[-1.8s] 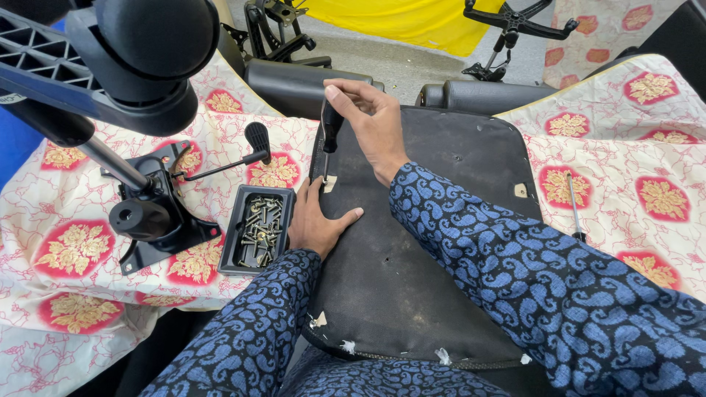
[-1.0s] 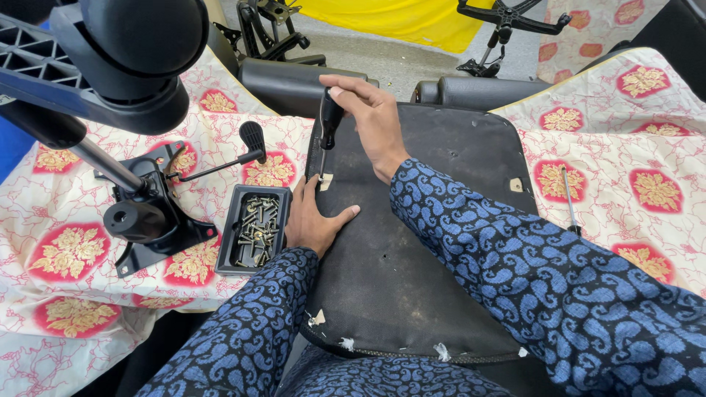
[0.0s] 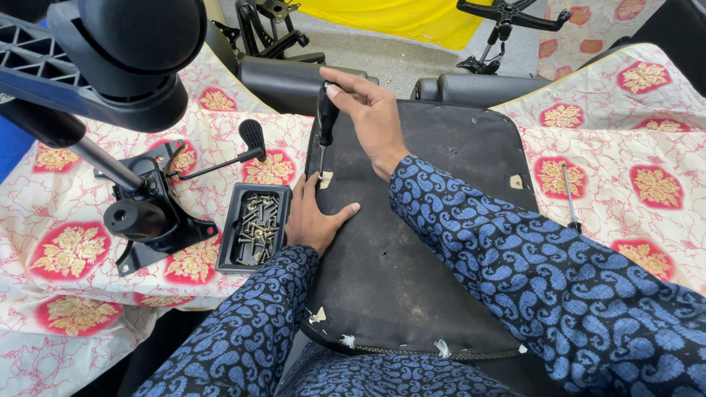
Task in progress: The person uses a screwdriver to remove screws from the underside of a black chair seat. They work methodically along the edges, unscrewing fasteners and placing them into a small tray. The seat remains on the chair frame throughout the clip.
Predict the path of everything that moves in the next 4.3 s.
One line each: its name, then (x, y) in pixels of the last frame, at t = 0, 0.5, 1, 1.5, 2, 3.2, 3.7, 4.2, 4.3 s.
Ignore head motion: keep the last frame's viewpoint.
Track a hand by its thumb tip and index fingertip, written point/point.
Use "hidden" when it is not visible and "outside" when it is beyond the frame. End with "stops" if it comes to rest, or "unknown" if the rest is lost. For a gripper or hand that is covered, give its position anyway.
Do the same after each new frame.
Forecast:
black-handled screwdriver: (325, 132) (329, 133) (330, 132) (331, 132) (329, 134) (331, 144) (369, 141) (416, 189) (413, 191)
right hand: (330, 94)/(322, 74) (337, 92)/(327, 75) (336, 91)/(326, 72) (336, 91)/(327, 76) (331, 95)/(329, 80) (336, 102)/(332, 83) (398, 108)/(403, 90) (444, 197)/(456, 191) (442, 199)/(455, 193)

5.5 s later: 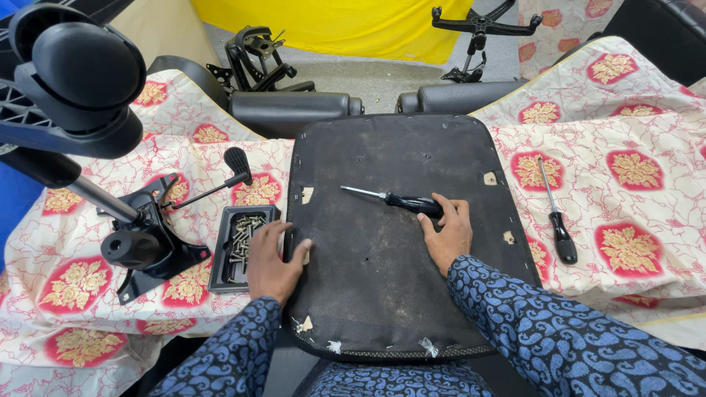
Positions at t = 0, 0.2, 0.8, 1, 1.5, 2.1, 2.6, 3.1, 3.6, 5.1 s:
black-handled screwdriver: (393, 200) (396, 197) (405, 180) (380, 182) (313, 218) (312, 224) (312, 222) (303, 231) (312, 218) (311, 214)
left hand: (304, 244)/(287, 228) (308, 245)/(295, 228) (311, 250)/(302, 234) (315, 254)/(304, 237) (319, 257)/(311, 244) stops
right hand: (420, 217)/(434, 195) (418, 219)/(430, 200) (422, 162)/(434, 149) (397, 156)/(410, 130) (309, 203)/(307, 173) (308, 212)/(305, 182) (310, 210)/(306, 182) (295, 238)/(287, 211) (299, 208)/(304, 175) (319, 178)/(309, 171)

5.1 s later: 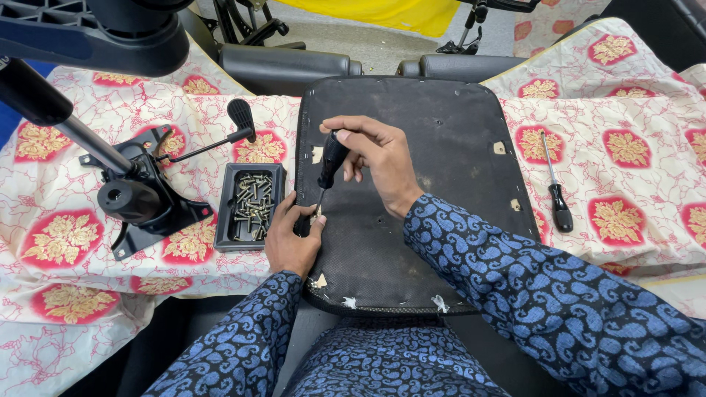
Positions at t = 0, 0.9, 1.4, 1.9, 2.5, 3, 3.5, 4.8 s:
right hand: (339, 134)/(326, 126) (325, 140)/(315, 131) (332, 136)/(318, 120) (332, 140)/(318, 127) (330, 130)/(323, 119) (329, 131)/(322, 123) (329, 130)/(320, 121) (323, 137)/(319, 121)

